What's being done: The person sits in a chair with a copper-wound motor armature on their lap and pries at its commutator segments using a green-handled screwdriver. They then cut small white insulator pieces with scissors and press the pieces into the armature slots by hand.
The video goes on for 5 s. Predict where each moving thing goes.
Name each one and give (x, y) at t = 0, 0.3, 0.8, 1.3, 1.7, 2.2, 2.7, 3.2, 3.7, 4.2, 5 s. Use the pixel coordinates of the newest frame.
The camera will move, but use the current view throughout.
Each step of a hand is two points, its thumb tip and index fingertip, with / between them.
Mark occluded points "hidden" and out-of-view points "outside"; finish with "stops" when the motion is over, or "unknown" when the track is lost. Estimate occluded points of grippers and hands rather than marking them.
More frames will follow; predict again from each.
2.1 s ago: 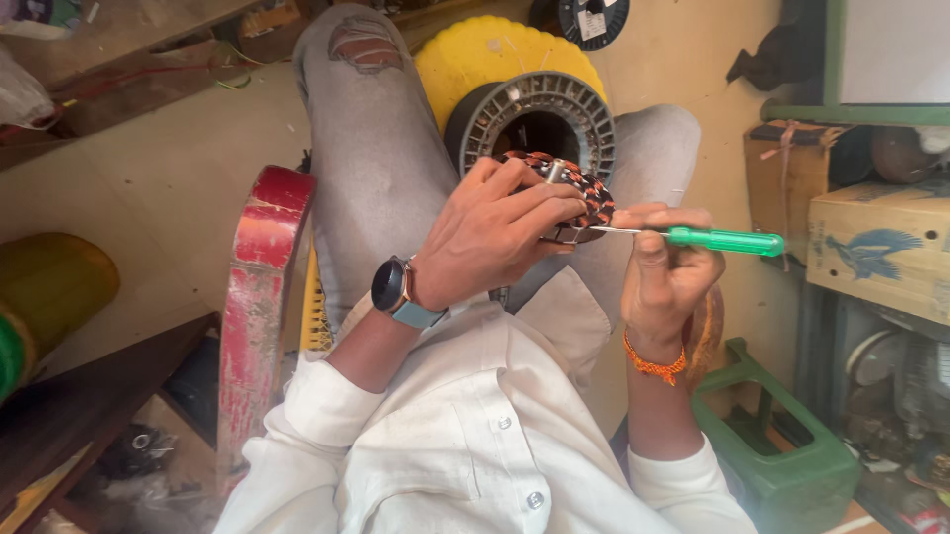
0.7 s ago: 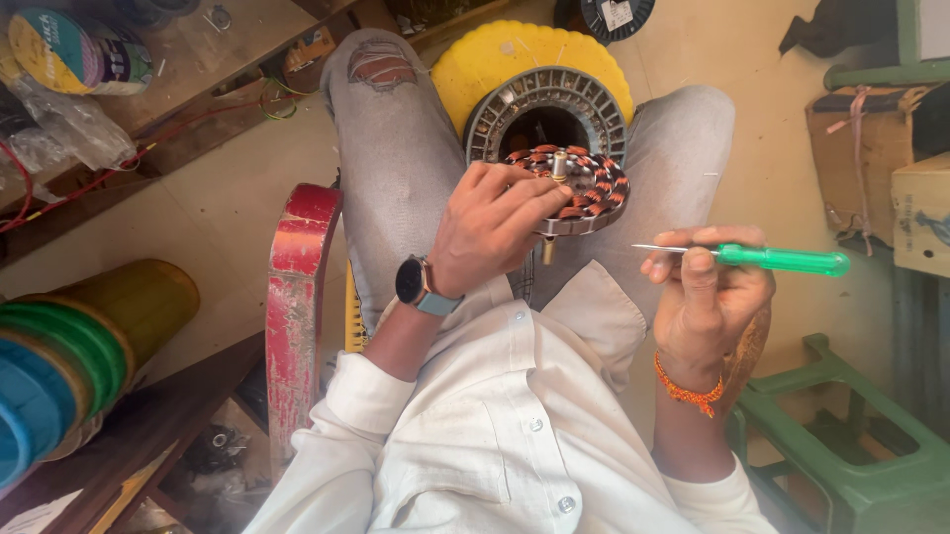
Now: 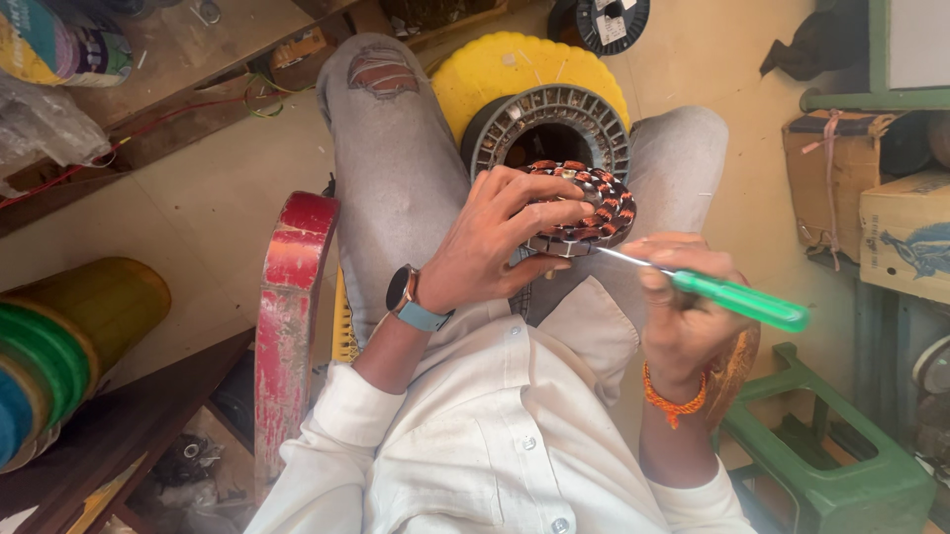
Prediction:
copper-wound motor armature: (573, 209) (570, 209) (571, 208) (568, 209) (564, 207) (568, 180) (564, 154) (573, 166) (569, 180) stops
green-handled screwdriver: (701, 285) (691, 291) (670, 296) (664, 275) (654, 245) (710, 242) (702, 160) (685, 193) (720, 233) (796, 245) (693, 195)
left hand: (559, 267)/(584, 210) (566, 275)/(589, 219) (567, 271)/(598, 229) (571, 268)/(595, 223) (569, 256)/(585, 209) (569, 205)/(583, 159) (568, 182)/(569, 109) (592, 187)/(595, 134) (597, 203)/(594, 149) (575, 209)/(580, 152) (570, 201)/(578, 151)
right hand: (645, 268)/(660, 259) (636, 265)/(654, 253) (614, 261)/(637, 252) (607, 243)/(617, 235) (595, 227)/(606, 215) (655, 226)/(666, 212) (640, 158)/(652, 145) (618, 178)/(628, 171) (704, 261)/(659, 186) (792, 268)/(740, 217) (650, 194)/(657, 169)

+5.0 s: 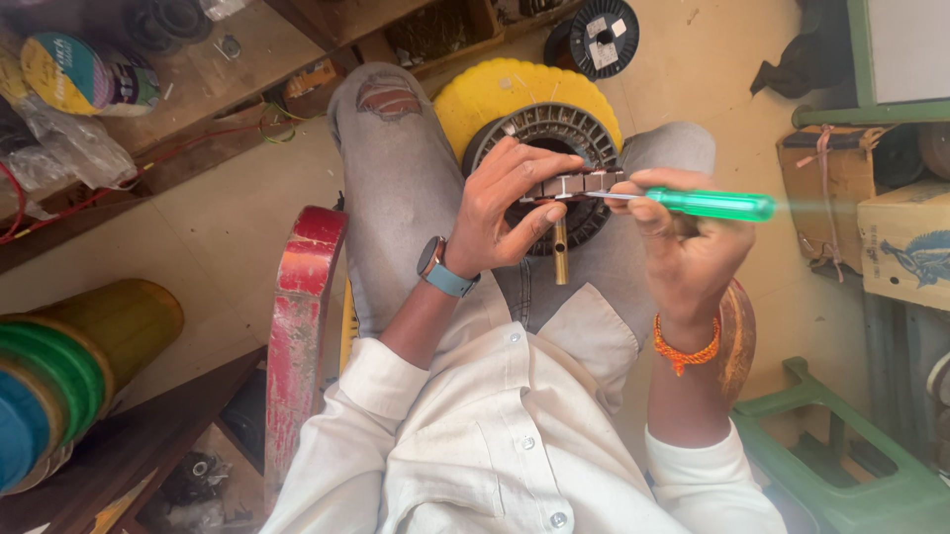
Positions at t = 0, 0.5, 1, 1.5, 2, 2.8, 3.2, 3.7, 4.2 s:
green-handled screwdriver: (680, 200) (659, 205) (670, 219) (657, 242) (669, 221) (684, 209) (685, 218) (685, 210) (674, 222)
left hand: (564, 210)/(570, 163) (595, 213)/(589, 155) (592, 209)/(586, 165) (583, 215)/(586, 165) (588, 206)/(587, 165) (565, 201)/(569, 157) (562, 226)/(593, 167) (570, 215)/(598, 157) (594, 218)/(602, 167)
right hand: (638, 200)/(646, 178) (611, 200)/(625, 180) (610, 208)/(636, 191) (602, 217)/(620, 208) (614, 208)/(636, 196) (633, 204)/(647, 191) (633, 210)/(648, 200) (638, 205)/(652, 192) (617, 207)/(633, 195)

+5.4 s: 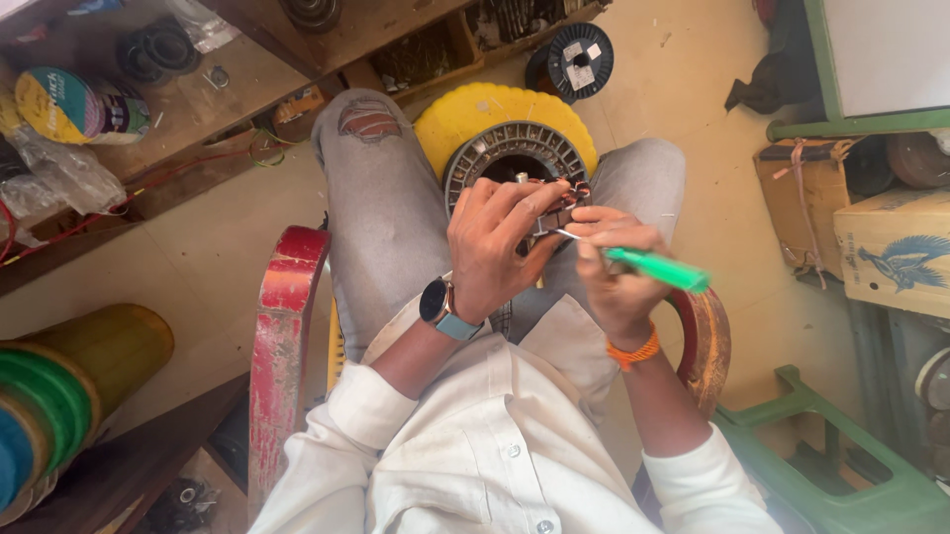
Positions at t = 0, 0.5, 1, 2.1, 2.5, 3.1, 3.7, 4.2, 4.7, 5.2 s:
copper-wound motor armature: (537, 215) (535, 218) (536, 215) (533, 216) (532, 218) (535, 219) (532, 214) (531, 190) stops
green-handled screwdriver: (631, 258) (655, 246) (643, 222) (652, 247) (653, 242) (630, 237) (628, 216) (639, 213) (638, 172) (617, 218)
left hand: (561, 233)/(565, 182) (578, 247)/(557, 181) (571, 248)/(566, 210) (517, 240)/(538, 211) (536, 267)/(554, 197) (544, 264)/(560, 218) (548, 254)/(561, 209) (537, 209)/(545, 155) (550, 212)/(544, 155) (553, 206)/(548, 158)
right hand: (579, 238)/(602, 233) (603, 238)/(622, 227) (589, 224)/(601, 205) (602, 243)/(616, 229) (603, 237)/(618, 225) (573, 230)/(586, 217) (568, 220)/(585, 203) (584, 207)/(600, 197) (577, 184)/(588, 164) (556, 203)/(569, 192)

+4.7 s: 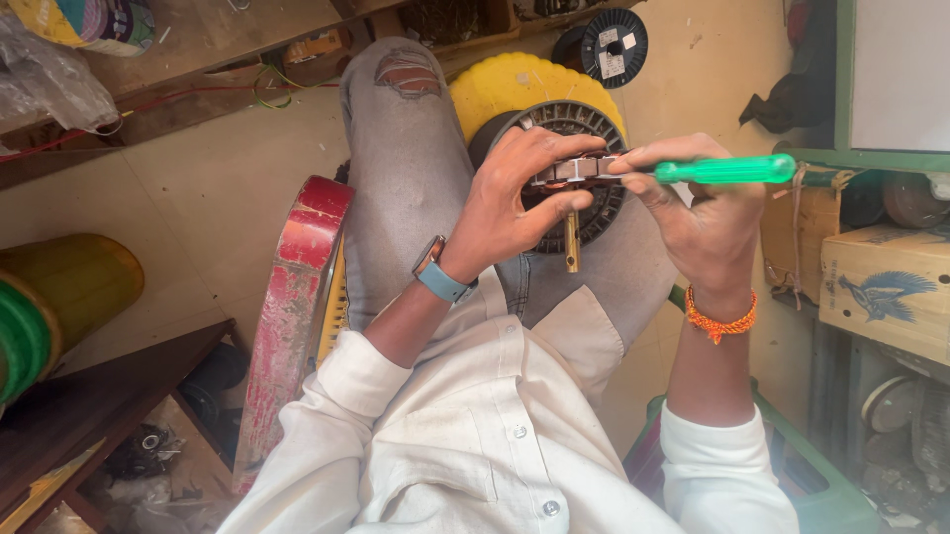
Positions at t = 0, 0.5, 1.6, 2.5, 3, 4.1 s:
copper-wound motor armature: (570, 171) (573, 173) (574, 177) (573, 170) (576, 179) (570, 193)
green-handled screwdriver: (689, 172) (660, 216) (676, 200) (670, 202) (686, 222) (673, 250)
left hand: (590, 200)/(595, 140) (590, 194)/(598, 143) (592, 198)/(598, 148) (585, 194)/(594, 144) (575, 205)/(600, 157) (573, 234)/(591, 188)
right hand: (623, 176)/(637, 156) (599, 192)/(616, 183) (610, 193)/(623, 184) (606, 189)/(618, 182) (623, 211)/(641, 204) (610, 233)/(619, 226)

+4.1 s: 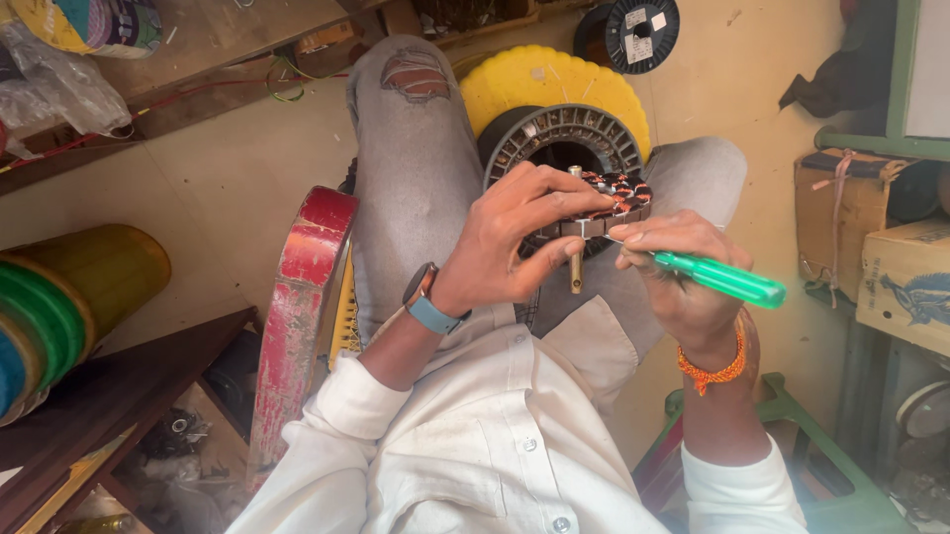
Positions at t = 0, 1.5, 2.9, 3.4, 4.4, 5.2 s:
green-handled screwdriver: (692, 267) (695, 291) (698, 214) (726, 248) (708, 263) (688, 272)
left hand: (584, 249)/(604, 201) (584, 274)/(607, 218) (582, 251)/(606, 202) (568, 232)/(593, 197) (579, 260)/(609, 222) (582, 262)/(615, 219)
right hand: (625, 246)/(635, 238) (640, 267)/(649, 260) (635, 214)/(648, 198) (667, 240)/(691, 227) (650, 250)/(671, 238) (625, 245)/(643, 245)

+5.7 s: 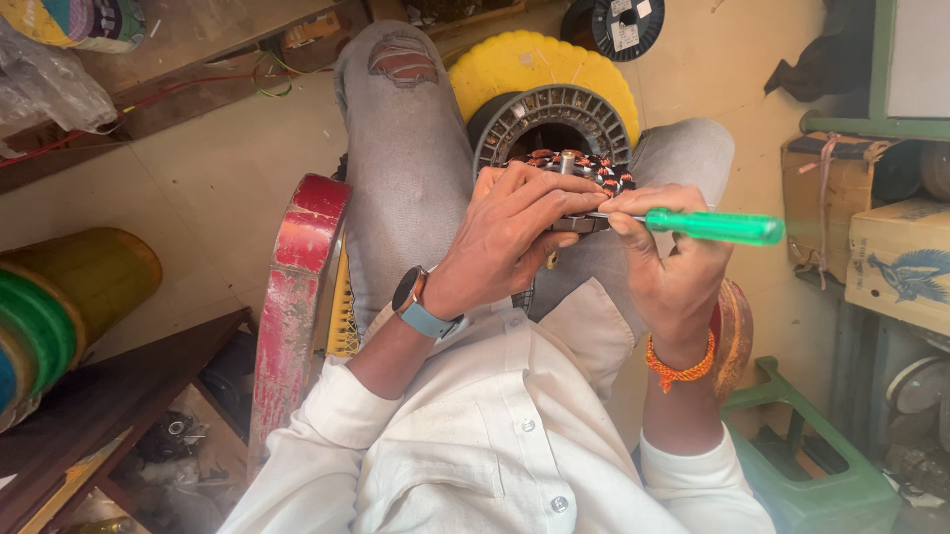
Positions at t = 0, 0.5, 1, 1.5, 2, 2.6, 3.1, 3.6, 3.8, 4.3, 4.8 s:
green-handled screwdriver: (683, 223) (684, 227) (690, 287) (665, 286) (661, 284) (674, 254) (660, 269) (683, 260) (680, 258) (659, 281) (662, 276)
left hand: (571, 241)/(598, 200) (576, 241)/(597, 199) (570, 246)/(593, 198) (579, 246)/(596, 198) (590, 239)/(601, 196) (586, 237)/(596, 197) (584, 241)/(589, 198) (587, 243)/(600, 207) (592, 241)/(600, 198) stops
right hand: (610, 213)/(630, 212) (608, 213)/(629, 215) (633, 262)/(657, 253) (614, 254)/(638, 251) (609, 245)/(629, 242) (614, 240)/(620, 230) (600, 240)/(612, 237) (614, 245)/(627, 237) (608, 240)/(626, 234) (597, 247)/(616, 244) (599, 247)/(618, 236)

